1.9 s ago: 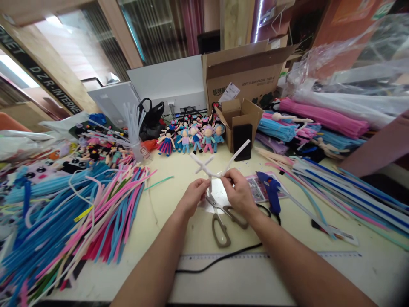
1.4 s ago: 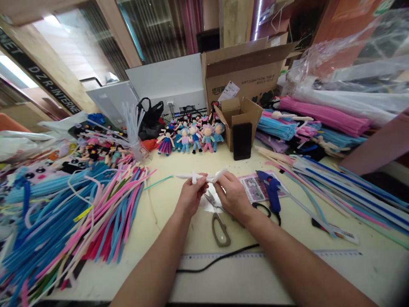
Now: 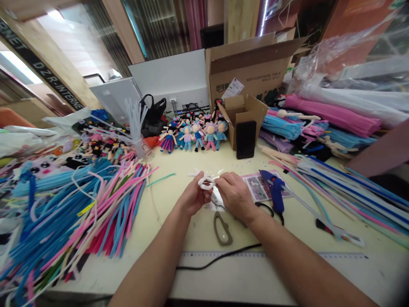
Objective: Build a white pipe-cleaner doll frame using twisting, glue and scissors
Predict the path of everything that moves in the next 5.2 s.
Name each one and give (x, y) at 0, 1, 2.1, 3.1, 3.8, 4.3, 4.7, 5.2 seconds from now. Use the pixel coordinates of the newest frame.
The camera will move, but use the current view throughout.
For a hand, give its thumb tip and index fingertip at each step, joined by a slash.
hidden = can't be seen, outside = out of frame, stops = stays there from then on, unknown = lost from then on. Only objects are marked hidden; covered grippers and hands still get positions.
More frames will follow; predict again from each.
white pipe-cleaner doll frame: (207, 182) (206, 179) (208, 177) (201, 176) (214, 166) (207, 178) stops
left hand: (205, 172)/(210, 183) (206, 183)/(208, 180) (209, 180)/(210, 176) (207, 177)/(208, 181) (222, 187)/(221, 195) (205, 173)/(210, 179) (207, 178)/(209, 177) (208, 180)/(210, 177)
right hand: (218, 185)/(215, 189) (216, 182)/(220, 189) (217, 181)/(221, 186) (215, 181)/(219, 189) (226, 172)/(230, 179) (220, 182)/(219, 188) (220, 180)/(220, 186) (218, 179)/(222, 186)

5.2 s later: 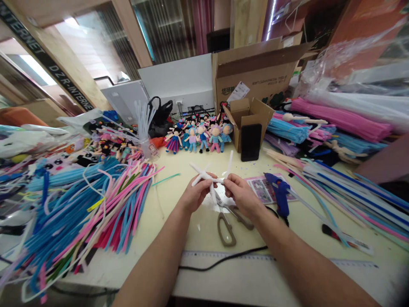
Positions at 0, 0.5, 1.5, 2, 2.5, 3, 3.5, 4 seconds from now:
white pipe-cleaner doll frame: (211, 178) (212, 177) (208, 180) (206, 179) (218, 172) (213, 179) (209, 179) (216, 174)
left hand: (213, 180)/(215, 178) (216, 180)/(216, 178) (216, 178)/(215, 184) (214, 182)/(212, 185) (224, 186)/(224, 194) (216, 179)/(214, 180) (215, 182)/(214, 183) (206, 170)/(216, 176)
right hand: (223, 180)/(227, 187) (225, 179)/(228, 188) (221, 185)/(222, 192) (217, 185)/(219, 191) (232, 178)/(231, 184) (221, 185)/(219, 190) (219, 183)/(224, 190) (228, 180)/(231, 186)

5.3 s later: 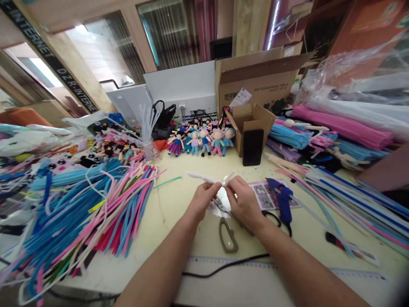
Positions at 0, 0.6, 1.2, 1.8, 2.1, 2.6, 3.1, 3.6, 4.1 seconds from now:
left hand: (221, 183)/(218, 191) (218, 184)/(219, 187) (222, 184)/(221, 190) (221, 182)/(219, 189) (221, 183)/(217, 186) (220, 184)/(216, 187) (222, 184)/(219, 190) (221, 185)/(219, 189) (217, 183)/(213, 183)
right hand: (227, 186)/(229, 195) (224, 188)/(224, 194) (227, 184)/(232, 192) (224, 190)/(225, 197) (224, 189)/(225, 195) (224, 185)/(227, 194) (227, 187)/(230, 193) (222, 187)/(224, 192) (229, 182)/(231, 186)

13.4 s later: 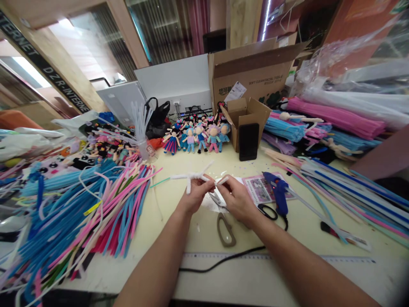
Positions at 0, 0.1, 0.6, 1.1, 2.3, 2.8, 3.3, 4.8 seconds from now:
left hand: (215, 182)/(214, 185) (215, 183)/(213, 186) (217, 181)/(216, 179) (212, 178)/(210, 180) (214, 182)/(213, 183) (213, 181)/(214, 177) (200, 171)/(209, 177) (213, 182)/(211, 184)

